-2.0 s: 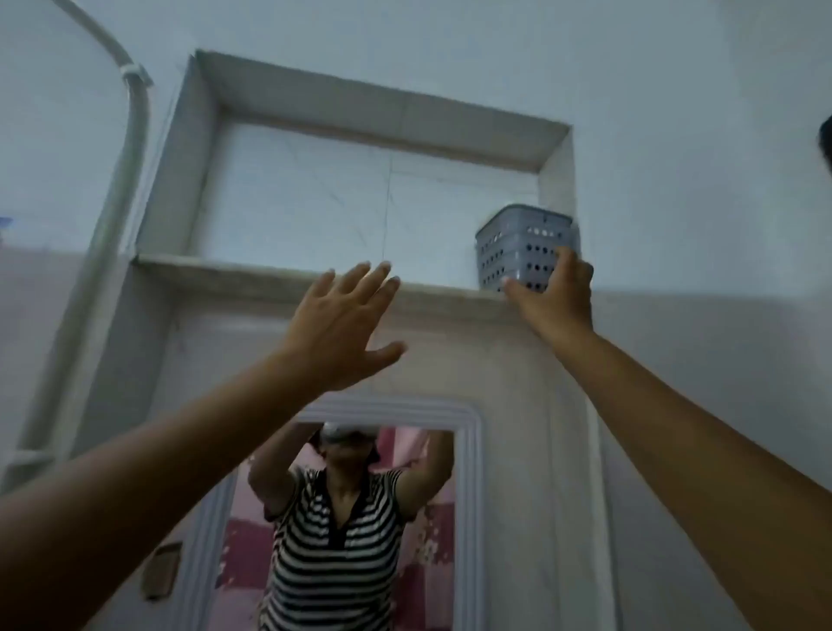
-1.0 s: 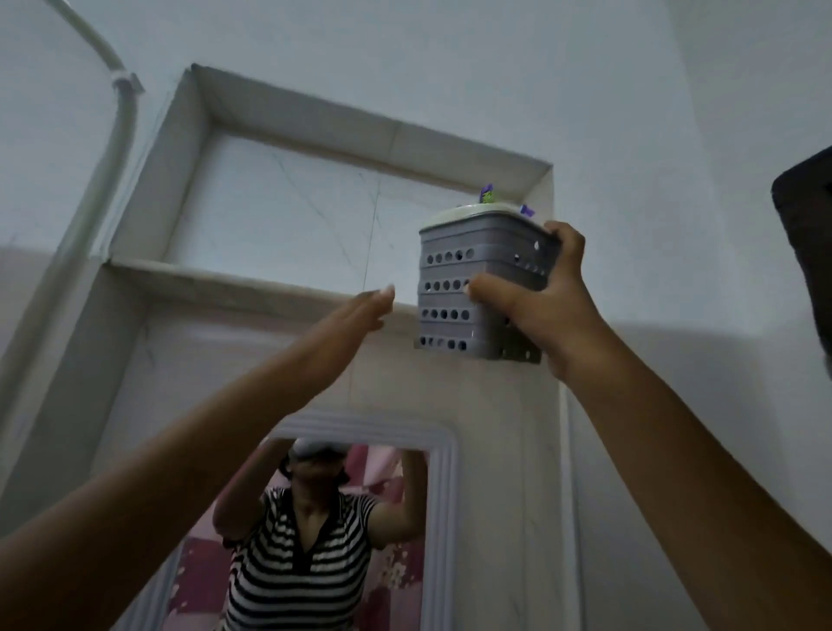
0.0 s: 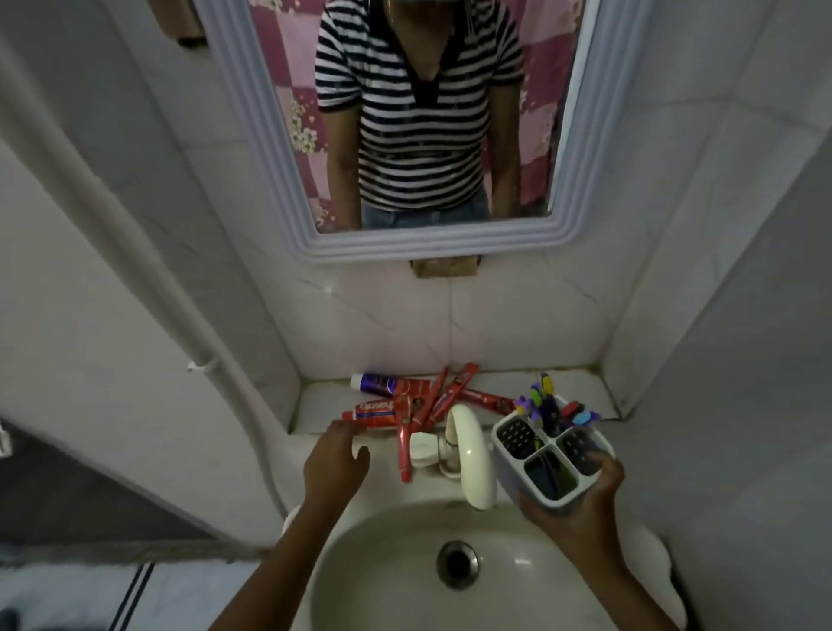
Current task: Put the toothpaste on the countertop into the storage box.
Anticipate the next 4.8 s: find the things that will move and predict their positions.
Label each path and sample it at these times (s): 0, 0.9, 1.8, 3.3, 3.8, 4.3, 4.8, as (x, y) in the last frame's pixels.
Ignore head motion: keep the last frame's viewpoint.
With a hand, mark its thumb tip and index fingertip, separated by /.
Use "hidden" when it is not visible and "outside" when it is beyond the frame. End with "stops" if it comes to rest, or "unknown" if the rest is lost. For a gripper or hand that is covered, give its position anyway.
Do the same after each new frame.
large red and purple toothpaste tube: (389, 385) (398, 319) (514, 433) (515, 430) (516, 429) hidden hidden
wide red toothpaste tube: (374, 414) (374, 414) (406, 383) (587, 443) stops
slim red toothpaste tube: (404, 440) (404, 440) (404, 440) (404, 440) (400, 411) (541, 402) (520, 430)
left hand: (366, 447)/(365, 427) (403, 360)/(396, 348) (385, 393)/(389, 378) (414, 400)/(400, 392) (403, 397)/(388, 396) (521, 404)/(523, 393) (466, 402)/(454, 399)
right hand: (515, 506)/(574, 443) (517, 504)/(582, 457) (517, 507)/(583, 453) (509, 493)/(598, 435) (509, 495)/(595, 434) (507, 492)/(595, 432) (509, 492)/(601, 430)

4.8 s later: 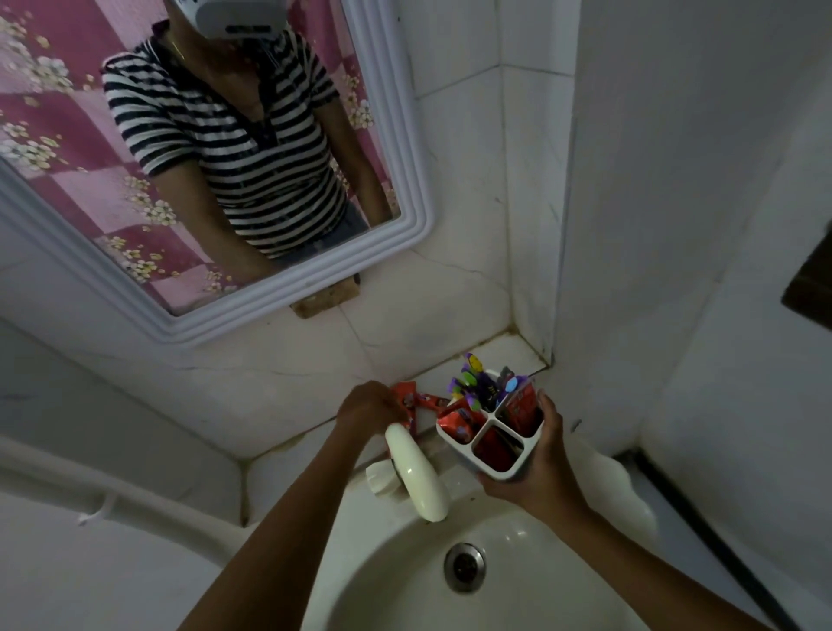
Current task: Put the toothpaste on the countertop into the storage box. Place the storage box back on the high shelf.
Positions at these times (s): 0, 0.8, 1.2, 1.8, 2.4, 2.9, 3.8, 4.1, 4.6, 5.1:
gray perforated storage box: (490, 431) (491, 432) (492, 432) (491, 431) (493, 432) (491, 429) (495, 433) (497, 431) (493, 391) outside
wide red toothpaste tube: (520, 407) (524, 410) (530, 410) (531, 411) (531, 409) (531, 412) (532, 408) (530, 409) (536, 335) hidden
slim red toothpaste tube: (455, 424) (456, 423) (455, 426) (457, 427) (455, 429) (458, 426) (459, 431) (457, 402) (455, 345) hidden
small red toothpaste tube: (404, 402) (452, 327) (509, 408) (509, 408) (508, 407) (510, 409) (512, 403) (510, 404) (520, 336) hidden
small red toothpaste tube: (385, 418) (385, 418) (383, 419) (381, 420) (492, 415) (498, 449) (496, 450) (496, 448) hidden hidden
small red toothpaste tube: (433, 402) (433, 402) (433, 402) (433, 402) (430, 404) (428, 405) (480, 397) (488, 431) hidden hidden
left hand: (405, 416)/(395, 416) (473, 335)/(456, 329) (486, 373)/(486, 361) (397, 415)/(377, 413) (485, 400)/(477, 378) (404, 406)/(424, 387) (500, 411)/(488, 395) (485, 422)/(487, 416) (430, 345)/(421, 329) unknown
right hand: (473, 483)/(528, 389) (471, 484)/(532, 390) (473, 484)/(530, 389) (477, 489)/(532, 392) (472, 485)/(528, 389) (475, 483)/(530, 391) (475, 483)/(529, 391) (471, 483)/(526, 388) (469, 413)/(527, 326) unknown

